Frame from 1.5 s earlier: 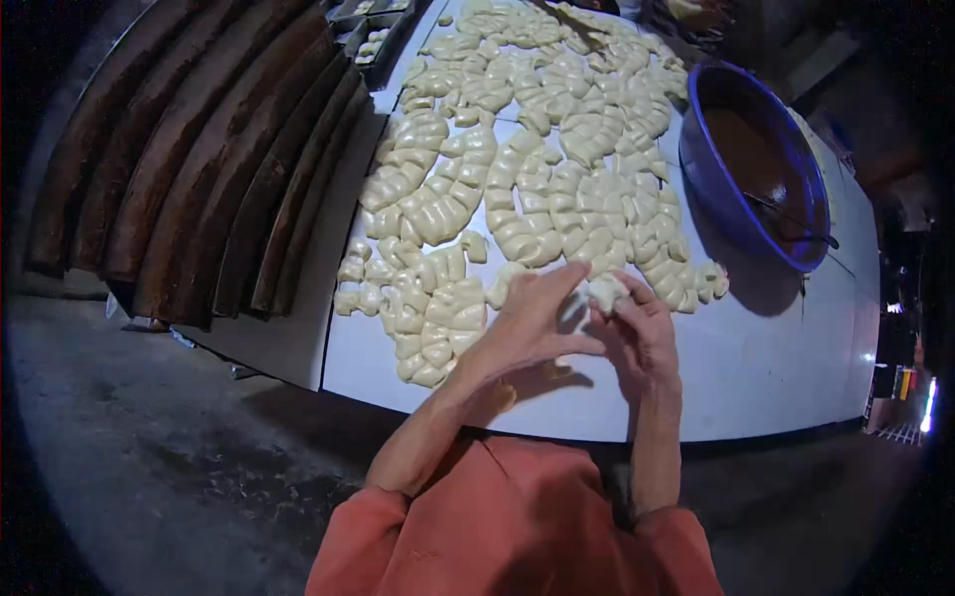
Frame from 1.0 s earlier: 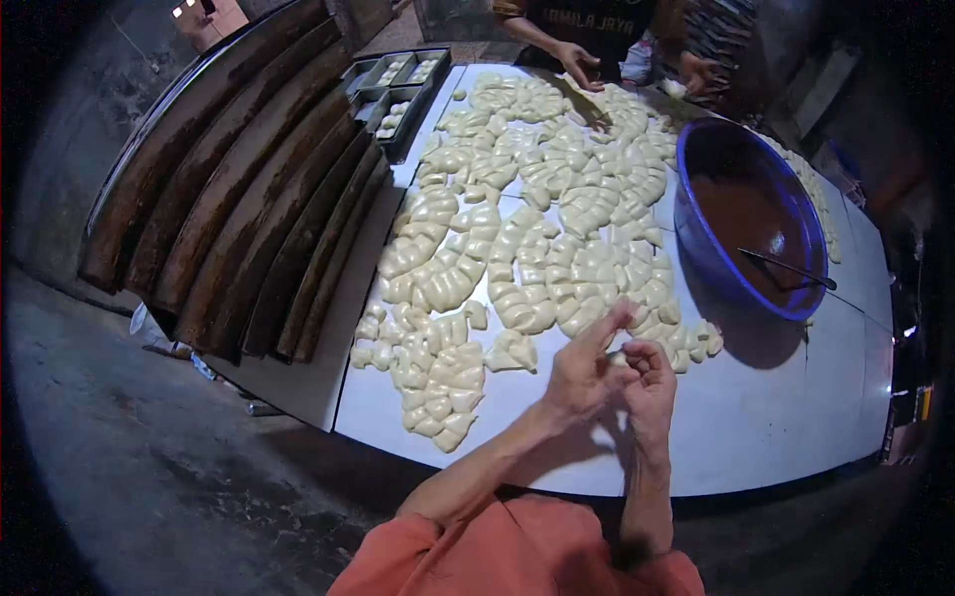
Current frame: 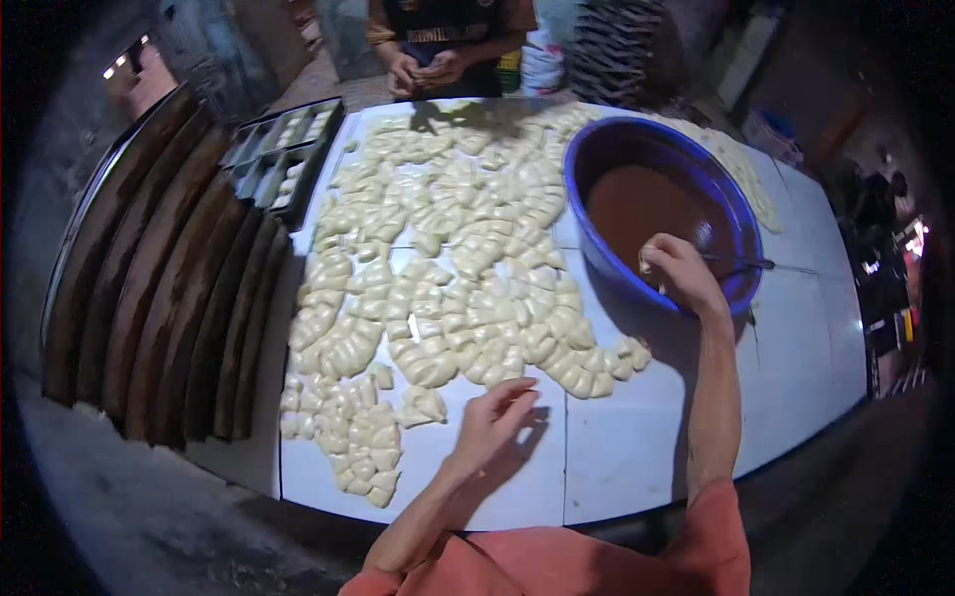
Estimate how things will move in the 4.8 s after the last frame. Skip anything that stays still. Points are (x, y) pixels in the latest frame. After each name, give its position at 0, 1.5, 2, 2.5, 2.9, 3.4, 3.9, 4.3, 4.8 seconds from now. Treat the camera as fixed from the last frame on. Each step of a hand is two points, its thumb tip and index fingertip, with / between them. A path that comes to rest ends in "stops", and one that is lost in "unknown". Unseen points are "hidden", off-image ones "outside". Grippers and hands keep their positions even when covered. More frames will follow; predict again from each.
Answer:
pale dough piece: (648, 267) (449, 389) (482, 405) (465, 455) stops
pale dough piece: (422, 405) (422, 405) (422, 405) (422, 405) (444, 396) (461, 393) (492, 403) (501, 401) (569, 380)
left hand: (531, 399)/(533, 386) (431, 368)/(439, 356) (466, 410)/(472, 393) (404, 437)/(399, 417) (436, 415)/(431, 385) (445, 405)/(446, 383) (456, 428)/(448, 386) (488, 411)/(490, 392) (600, 397)/(562, 335)
right hand: (645, 257)/(645, 264) (454, 404)/(447, 377) (466, 388)/(473, 386) (478, 453)/(472, 440) (448, 401)/(453, 389) (453, 402)/(457, 392) (498, 414)/(493, 387) (506, 402)/(509, 389) (601, 361)/(594, 347)

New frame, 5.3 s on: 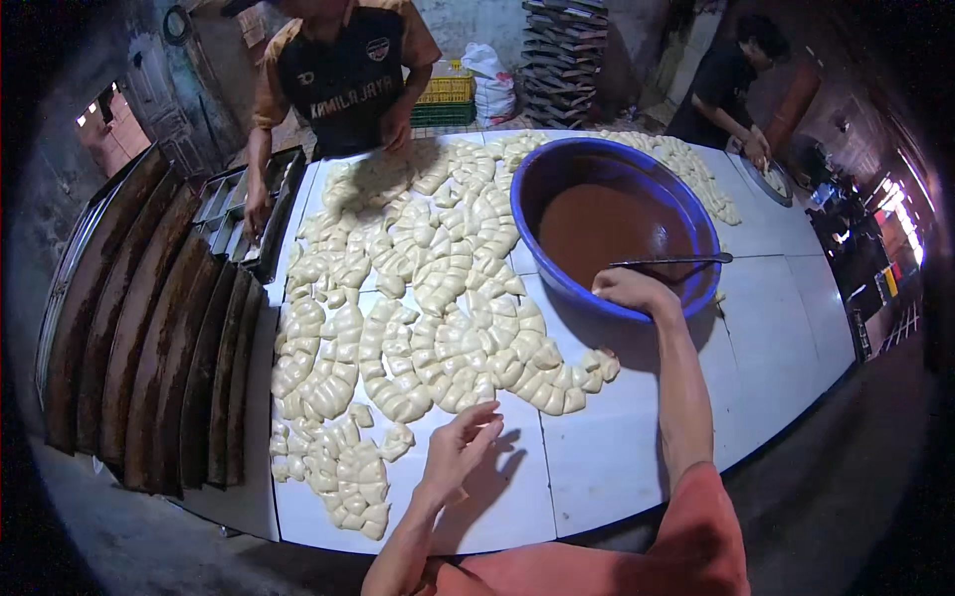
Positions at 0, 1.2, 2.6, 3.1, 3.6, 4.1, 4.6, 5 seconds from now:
pale dough piece: (601, 289) (421, 411) (481, 484) (481, 480) stops
pale dough piece: (395, 441) (395, 441) (395, 441) (394, 439) (401, 451) (421, 444) (443, 444) (455, 433)
left hand: (497, 427)/(492, 407) (403, 414)/(413, 404) (396, 465)/(391, 447) (410, 448)/(391, 432) (408, 456)/(386, 421) (424, 459)/(406, 418) (427, 457)/(406, 421) (449, 447)/(446, 429)
right hand: (597, 295)/(602, 295) (416, 429)/(418, 390) (495, 480)/(497, 470) (410, 437)/(405, 423) (408, 443)/(409, 436) (410, 451)/(411, 444) (458, 441)/(446, 418) (452, 438)/(453, 427)

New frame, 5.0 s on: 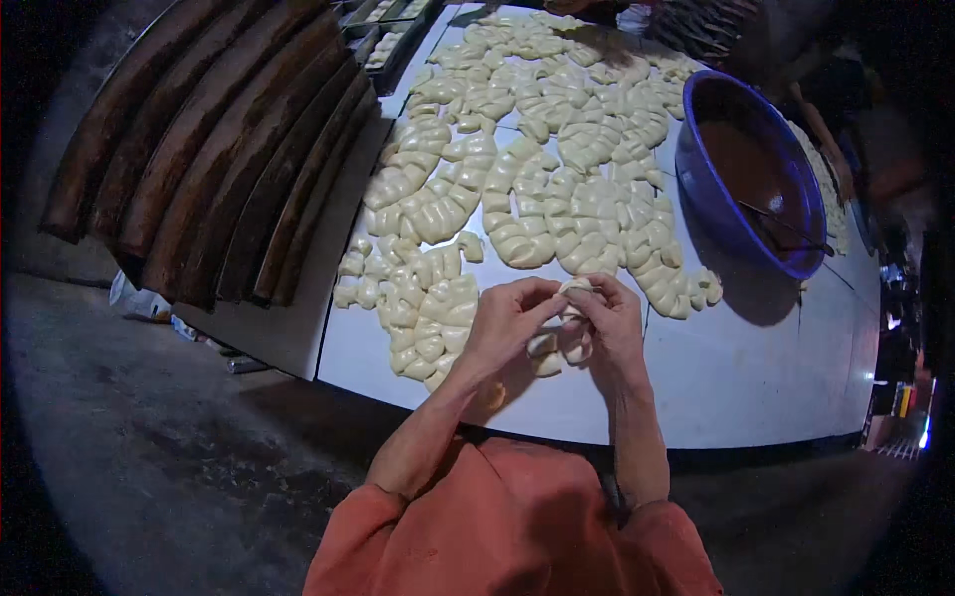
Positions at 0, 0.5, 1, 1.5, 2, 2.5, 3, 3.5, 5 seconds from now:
pale dough piece: (576, 294) (669, 300) (733, 215) (752, 224) (603, 267) (573, 272) (587, 285) (572, 336) (565, 347)
left hand: (563, 308)/(560, 289) (684, 337)/(669, 253) (646, 297)/(642, 278) (681, 285)/(676, 275) (578, 261)/(583, 261) (573, 254)/(569, 246) (579, 277)/(595, 269) (563, 364)/(548, 311) (566, 293)/(531, 242)
right hand: (571, 298)/(571, 288) (683, 291)/(677, 275) (728, 211)/(730, 212) (758, 203)/(750, 205) (607, 284)/(619, 248) (580, 298)/(577, 267) (595, 273)/(599, 268) (587, 339)/(582, 324) (567, 305)/(578, 295)

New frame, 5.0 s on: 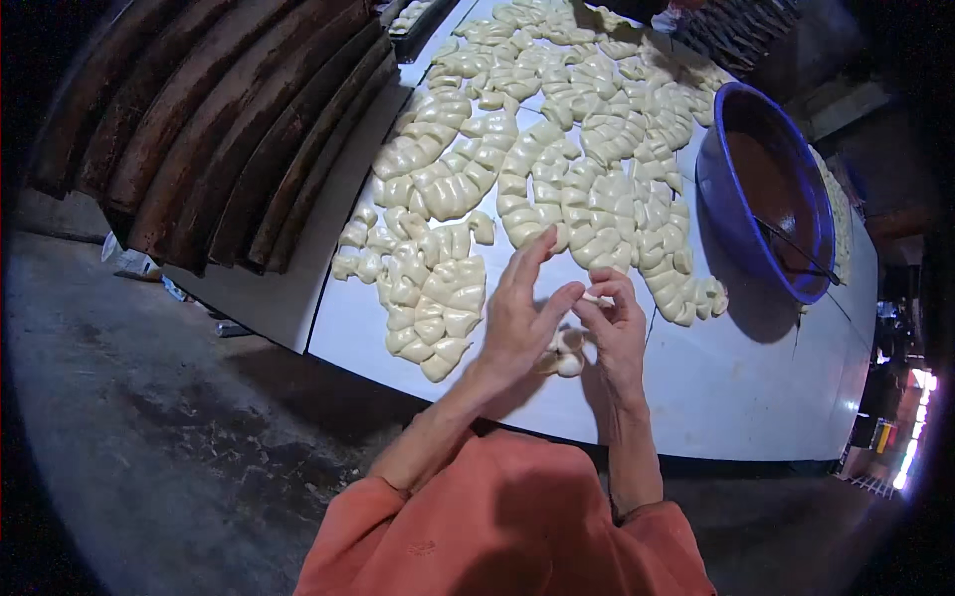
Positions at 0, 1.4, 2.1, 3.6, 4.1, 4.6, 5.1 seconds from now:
pale dough piece: (595, 297) (725, 257) (617, 270) (593, 361) (601, 356) stops
pale dough piece: hidden (498, 383) hidden hidden (495, 375) (573, 288) (529, 316)
left hand: (580, 288)/(548, 230) (688, 284)/(689, 279) (606, 273)/(600, 259) (491, 378)/(481, 343) (490, 384)/(490, 355) (523, 300)/(521, 285) (518, 319)/(509, 268)
right hand: (577, 299)/(589, 290) (745, 234)/(738, 228) (623, 283)/(624, 266) (608, 364)/(608, 345) (496, 386)/(492, 356) (568, 284)/(565, 282) (522, 318)/(518, 308)

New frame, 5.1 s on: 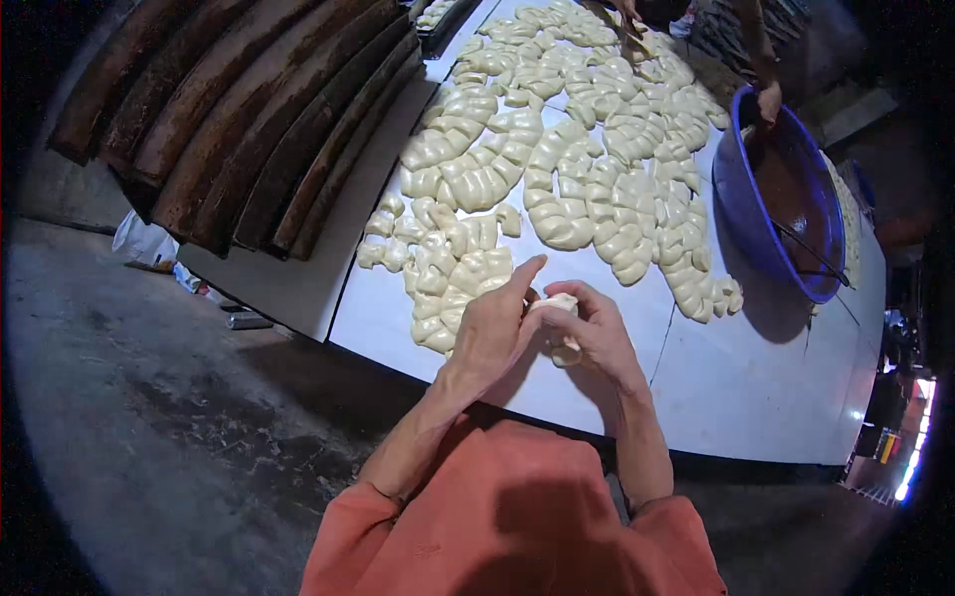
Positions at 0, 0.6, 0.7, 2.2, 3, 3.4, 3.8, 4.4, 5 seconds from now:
pale dough piece: (558, 305) (644, 304) (633, 309) (773, 232) (650, 259) (639, 275) (645, 289) (615, 331) (592, 336)
small dough scrap: (531, 302) hidden hidden (520, 345) stops
left hand: (545, 311)/(537, 260) (554, 372)/(541, 303) (578, 366)/(564, 294) (690, 312)/(685, 295) (647, 262)/(639, 253) (647, 248)/(644, 246) (652, 290)/(659, 276) (605, 346)/(604, 292) (561, 332)/(555, 280)
right hand: (550, 309)/(545, 300) (648, 319)/(647, 285) (638, 322)/(639, 292) (781, 221)/(776, 228) (657, 273)/(661, 257) (646, 291)/(650, 260) (659, 282)/(668, 275) (626, 348)/(625, 323) (598, 302)/(606, 268)

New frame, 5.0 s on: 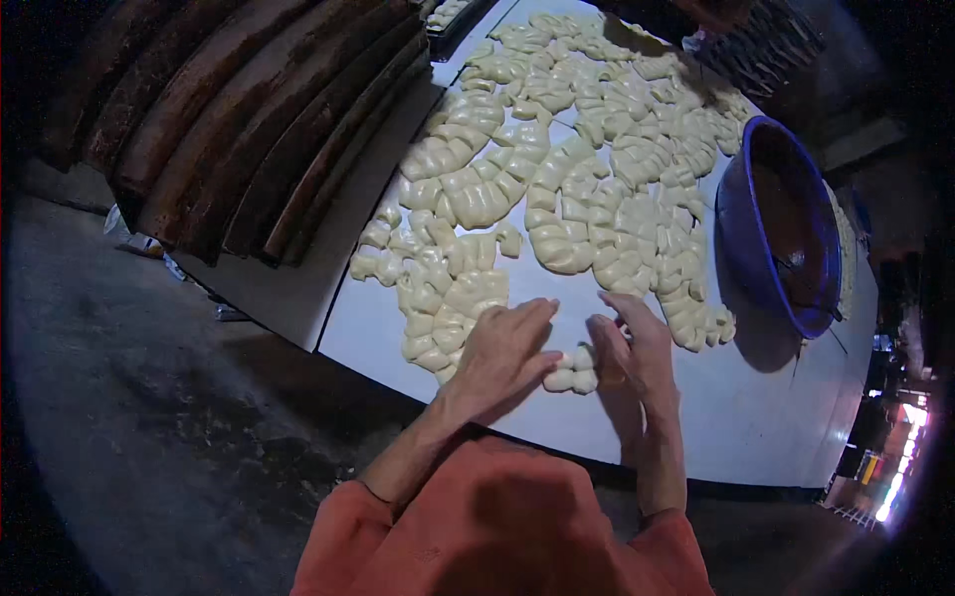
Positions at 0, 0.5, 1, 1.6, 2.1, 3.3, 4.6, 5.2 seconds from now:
pale dough piece: (509, 240) (514, 240) (509, 245) (569, 254) (664, 302) (763, 304) (662, 344) (635, 379)
left hand: (556, 358)/(554, 305) (495, 260)/(488, 240) (504, 265)/(500, 231) (535, 281)/(520, 226) (673, 315)/(668, 259) (732, 310)/(733, 310) (659, 338)/(664, 329) (598, 329)/(586, 302)
right hand: (595, 329)/(606, 295) (515, 245)/(523, 232) (506, 251)/(512, 249) (581, 259)/(577, 238) (647, 316)/(657, 296) (777, 282)/(770, 278) (666, 334)/(673, 331) (644, 377)/(642, 375)

